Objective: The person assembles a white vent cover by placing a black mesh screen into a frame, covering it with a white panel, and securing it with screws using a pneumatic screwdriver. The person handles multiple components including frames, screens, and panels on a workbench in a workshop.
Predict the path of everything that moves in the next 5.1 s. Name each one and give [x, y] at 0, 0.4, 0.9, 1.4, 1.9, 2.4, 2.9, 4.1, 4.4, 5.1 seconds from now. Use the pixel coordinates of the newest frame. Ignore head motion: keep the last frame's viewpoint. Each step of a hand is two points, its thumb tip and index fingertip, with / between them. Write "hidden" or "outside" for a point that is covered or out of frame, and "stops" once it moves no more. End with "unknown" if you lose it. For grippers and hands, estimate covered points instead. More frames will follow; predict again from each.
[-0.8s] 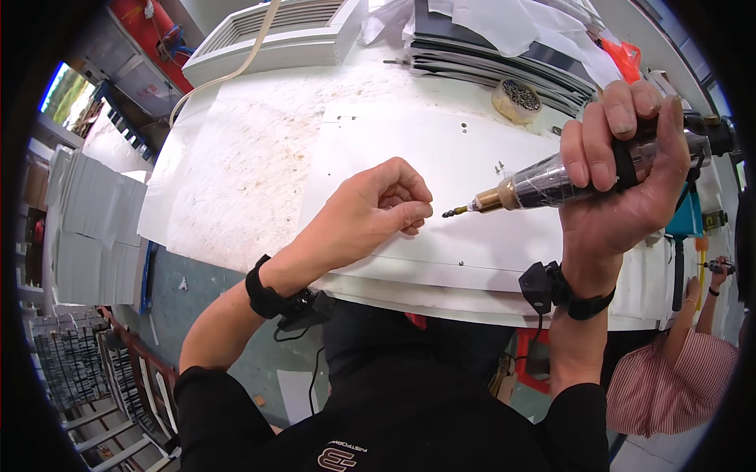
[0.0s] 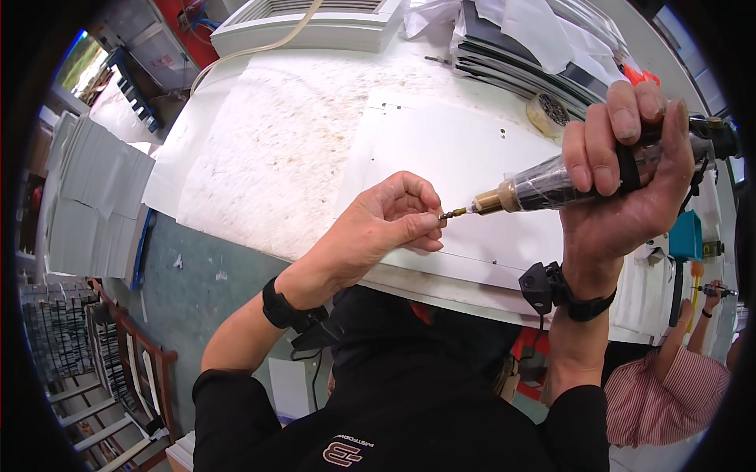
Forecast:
silver pneumatic screwdriver: [585, 175] [452, 88] [412, 79] [397, 83] [637, 132] [641, 183] [628, 175] [577, 132] [557, 120] [422, 40]
small metal screw: [442, 217] [383, 163] [378, 157] [371, 161] [376, 155] stops
small metal screw: hidden hidden hidden hidden [539, 178] hidden hidden [438, 176] [424, 171] [381, 107]
left hand: [438, 217]/[432, 203] [375, 167]/[379, 151] [359, 160]/[369, 145] [345, 152]/[356, 134] [483, 179]/[489, 167] [515, 176]/[516, 170] [482, 174]/[474, 169] [431, 177]/[432, 166] [419, 170]/[416, 157] [374, 118]/[382, 106]
right hand: [685, 117]/[646, 114] outside/[443, 11] outside/[376, 34] [326, 47]/[344, 69] [682, 81]/[645, 88] [702, 154]/[672, 154] [719, 152]/[690, 139] [674, 64]/[632, 63] [649, 40]/[603, 41] outside

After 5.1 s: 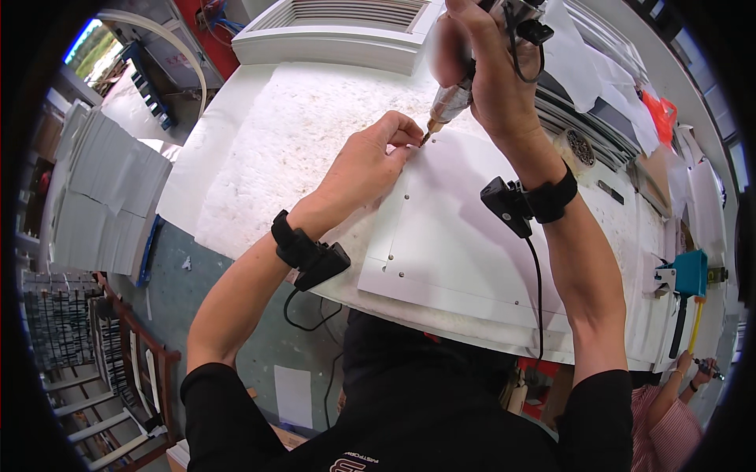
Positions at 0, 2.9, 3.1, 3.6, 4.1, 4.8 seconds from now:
silver pneumatic screwdriver: [468, 78] [302, 144] stops
left hand: [406, 150]/[415, 137] [352, 240]/[357, 231] [351, 243]/[356, 233] [342, 244]/[351, 237] [369, 235]/[371, 208] [392, 247]/[396, 210]
right hand: outside/[456, 35] [591, 156]/[597, 155] [639, 157]/[640, 155] unknown

